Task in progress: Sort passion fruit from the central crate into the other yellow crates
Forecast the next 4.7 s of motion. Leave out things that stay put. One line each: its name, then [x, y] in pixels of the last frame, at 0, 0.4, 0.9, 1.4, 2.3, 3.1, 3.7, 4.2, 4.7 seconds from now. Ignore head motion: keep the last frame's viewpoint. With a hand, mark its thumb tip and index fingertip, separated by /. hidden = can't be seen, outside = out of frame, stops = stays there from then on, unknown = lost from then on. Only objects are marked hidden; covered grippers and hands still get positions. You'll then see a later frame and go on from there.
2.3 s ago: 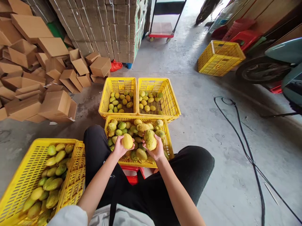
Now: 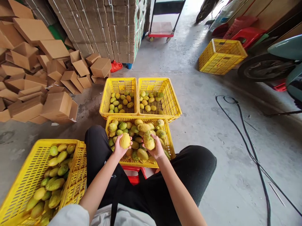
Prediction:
right hand: [150, 134]/[146, 135] [151, 134]/[146, 134] [147, 134]/[144, 137] [153, 135]/[147, 133] [154, 135]/[148, 132] [156, 136]/[147, 132] [153, 134]/[147, 133] [156, 132]/[149, 132] [154, 135]/[147, 131]

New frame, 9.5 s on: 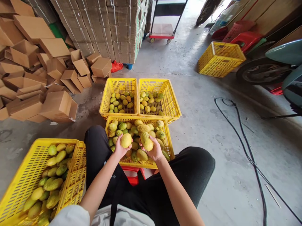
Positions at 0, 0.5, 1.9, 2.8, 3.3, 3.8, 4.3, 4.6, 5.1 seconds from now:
left hand: [123, 134]/[128, 136] [120, 135]/[127, 135] [123, 134]/[129, 134] [126, 134]/[130, 134] [124, 134]/[128, 132] [121, 135]/[126, 134] [125, 135]/[129, 133] [127, 136]/[133, 136] [129, 137]/[130, 136]
right hand: [149, 136]/[144, 137] [153, 136]/[147, 135] [145, 136]/[143, 136] [146, 136]/[146, 134] [150, 136]/[148, 131] stops

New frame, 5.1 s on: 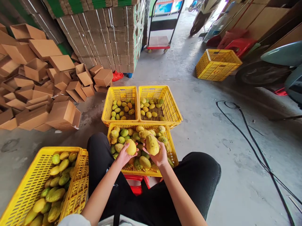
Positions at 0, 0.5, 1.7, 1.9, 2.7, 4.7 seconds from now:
large speckled yellow-green fruit: [152, 144] [148, 148] [147, 145] [149, 151] [145, 148] hidden
right hand: [155, 140]/[150, 135] [148, 141]/[147, 140] [153, 144]/[148, 137] [152, 145]/[147, 138] [150, 144]/[146, 140] unknown

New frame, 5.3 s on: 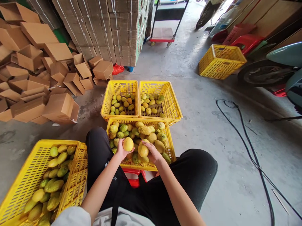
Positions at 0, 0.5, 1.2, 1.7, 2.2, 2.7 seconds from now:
small smooth yellow fruit: [128, 144] [128, 143] [129, 142] [127, 144] [125, 145] [137, 136]
large speckled yellow-green fruit: [143, 149] [146, 145] [146, 143] [148, 146] [135, 111] [126, 110]
left hand: [126, 138]/[130, 139] [126, 136]/[129, 137] [125, 137]/[127, 137] [123, 135]/[129, 138] [119, 138]/[125, 140] [135, 128]/[137, 129]
right hand: [142, 141]/[142, 141] [148, 138]/[145, 137] [152, 138]/[147, 137] [149, 138]/[147, 141] [142, 115]/[138, 114] [156, 136]/[155, 133]

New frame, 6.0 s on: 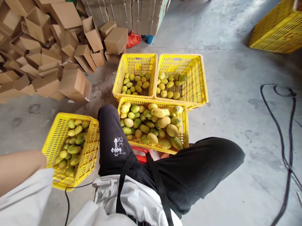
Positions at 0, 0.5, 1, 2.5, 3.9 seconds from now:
oval yellow-green fruit: [152, 139] [152, 139] [152, 139] [163, 125] [155, 134]
oval pale yellow fruit: hidden hidden hidden [142, 122] [135, 130]

